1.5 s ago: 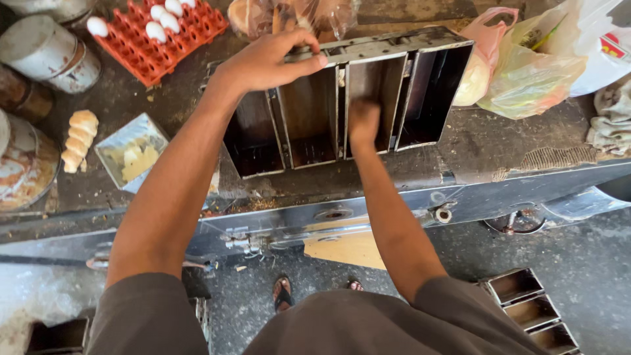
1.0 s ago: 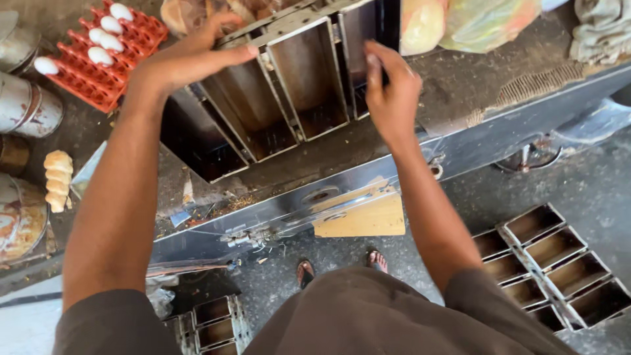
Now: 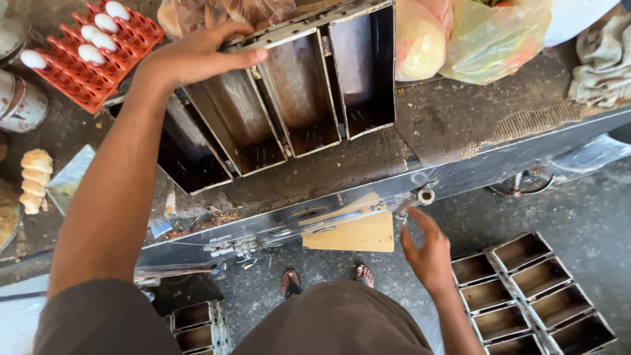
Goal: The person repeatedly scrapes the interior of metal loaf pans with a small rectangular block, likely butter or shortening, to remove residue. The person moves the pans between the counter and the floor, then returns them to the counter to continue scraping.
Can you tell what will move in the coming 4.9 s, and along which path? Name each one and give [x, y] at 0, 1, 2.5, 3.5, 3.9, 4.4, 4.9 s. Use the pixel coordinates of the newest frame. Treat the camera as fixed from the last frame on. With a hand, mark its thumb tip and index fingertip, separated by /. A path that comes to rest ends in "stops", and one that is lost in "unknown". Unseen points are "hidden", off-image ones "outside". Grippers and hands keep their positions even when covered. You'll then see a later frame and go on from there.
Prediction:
four-compartment metal loaf pan: [271, 97] [256, 102] [267, 83] [308, 163] [314, 219] [334, 293] [413, 297]
left hand: [259, 59]/[247, 26] [255, 92]/[230, 14] [259, 66]/[237, 17] [273, 148]/[293, 43] [325, 214]/[388, 137] [354, 212]/[383, 187] [339, 299]/[338, 281]
right hand: [404, 223]/[411, 203] [347, 48]/[345, 41] [276, 75]/[268, 60] [339, 207]/[377, 209] [362, 250]/[376, 256] [351, 344]/[357, 354] [422, 332]/[436, 337]

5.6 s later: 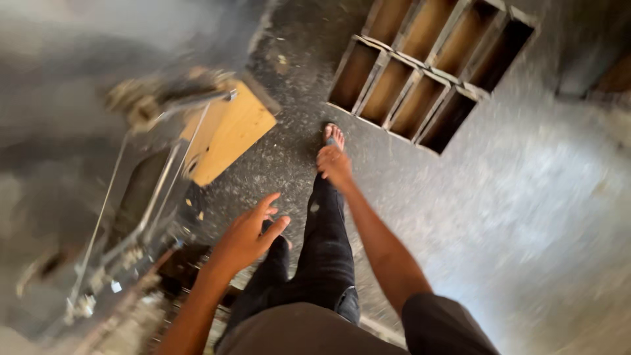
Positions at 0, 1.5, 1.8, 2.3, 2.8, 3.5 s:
rusty four-compartment metal loaf pan: hidden [197, 346] [199, 329] [126, 333] outside outside
left hand: [288, 220]/[277, 191] [199, 334]/[199, 348] [206, 322]/[208, 325] [176, 329]/[173, 318] outside outside
right hand: [323, 158]/[321, 153] [290, 271]/[283, 260] [269, 286]/[267, 276] [227, 215]/[224, 211] [244, 159]/[243, 152] [260, 162]/[257, 154]

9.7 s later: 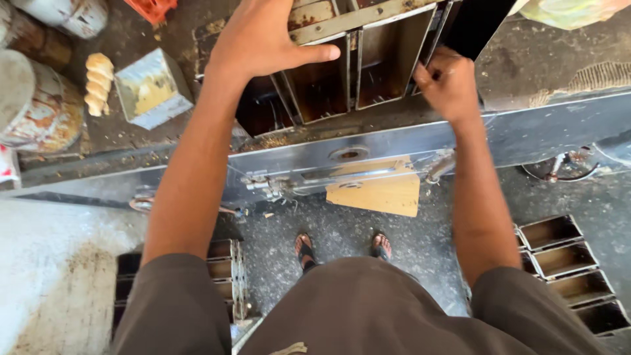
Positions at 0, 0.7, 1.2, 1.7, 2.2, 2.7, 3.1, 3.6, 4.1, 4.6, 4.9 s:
rusty four-compartment metal loaf pan: [355, 59] [353, 64] [329, 39] [326, 47] [346, 30] [351, 23] [330, 24] [322, 42] [348, 46] [364, 40] [357, 41]
small pale block of shortening: hidden hidden hidden hidden hidden hidden hidden [339, 74] [297, 87] [254, 99] [227, 106]
left hand: [331, 58]/outside [330, 62]/outside [307, 47]/outside [309, 50]/outside [321, 37]/outside [318, 40]/outside [306, 50]/outside [295, 54]/outside [309, 27]/outside [304, 57]/[317, 6] [304, 52]/[309, 9]
right hand: [415, 71]/[426, 76] [428, 80]/[425, 69] outside [435, 33]/[429, 22] [410, 65]/[407, 63] [351, 69]/[349, 55] outside [349, 70]/[341, 56] [313, 43]/[302, 24] [249, 59]/[243, 45] [249, 104]/[240, 95]

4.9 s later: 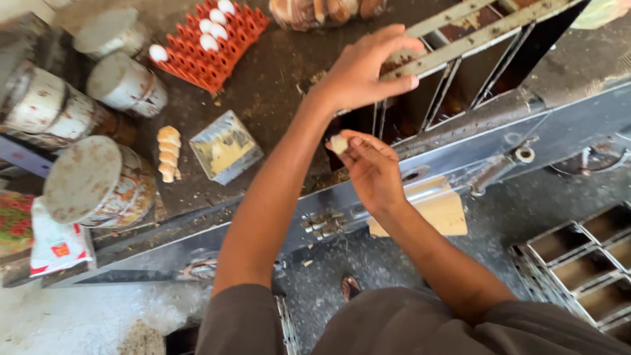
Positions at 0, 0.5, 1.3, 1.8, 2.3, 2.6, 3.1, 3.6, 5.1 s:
rusty four-compartment metal loaf pan: [444, 69] [422, 84] [425, 66] [425, 66] [425, 66] [425, 66] [425, 66] [445, 44] [444, 52]
small pale block of shortening: [338, 144] [354, 145] [387, 149] [398, 155] [390, 158] [388, 158] [384, 159] hidden hidden
left hand: [413, 83]/[418, 47] [411, 82]/[400, 57] [329, 153]/[315, 150] [321, 174]/[312, 167] [281, 170]/[230, 180] [305, 155]/[292, 151] [317, 158]/[313, 146] [397, 28]/outside [424, 35]/[381, 18]
right hand: [361, 138]/[350, 132] [361, 137]/[353, 139] [390, 142]/[379, 143] [401, 147]/[392, 148] [395, 150]/[387, 150] [392, 149]/[385, 150] [386, 148]/[378, 150] [344, 116]/[335, 110] [441, 96]/[439, 88]

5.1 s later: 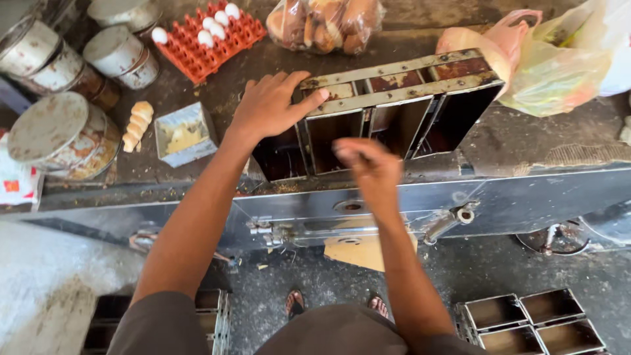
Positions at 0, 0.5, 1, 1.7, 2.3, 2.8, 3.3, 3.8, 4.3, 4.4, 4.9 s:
rusty four-compartment metal loaf pan: [373, 116] [373, 110] [370, 116] [359, 114] [365, 118] [376, 110] [390, 116] [384, 110] [380, 115] [383, 123] [395, 106]
left hand: [324, 100]/[303, 77] [324, 99]/[302, 72] [326, 94]/[308, 72] [324, 94]/[305, 80] [318, 73]/[305, 72] [327, 66]/[317, 66] [342, 65]/[327, 61] [336, 66]/[324, 67] [331, 75]/[319, 72] [333, 77]/[315, 74] [336, 69]/[324, 64]
right hand: [350, 155]/[349, 147] [373, 125]/[378, 114] [435, 140]/[435, 132] [418, 115]/[411, 103] [453, 105]/[453, 100] [487, 110]/[489, 108] [426, 128]/[425, 123] [442, 113]/[447, 116] [419, 137]/[420, 136] [393, 174]/[388, 170] [374, 156]/[372, 153]

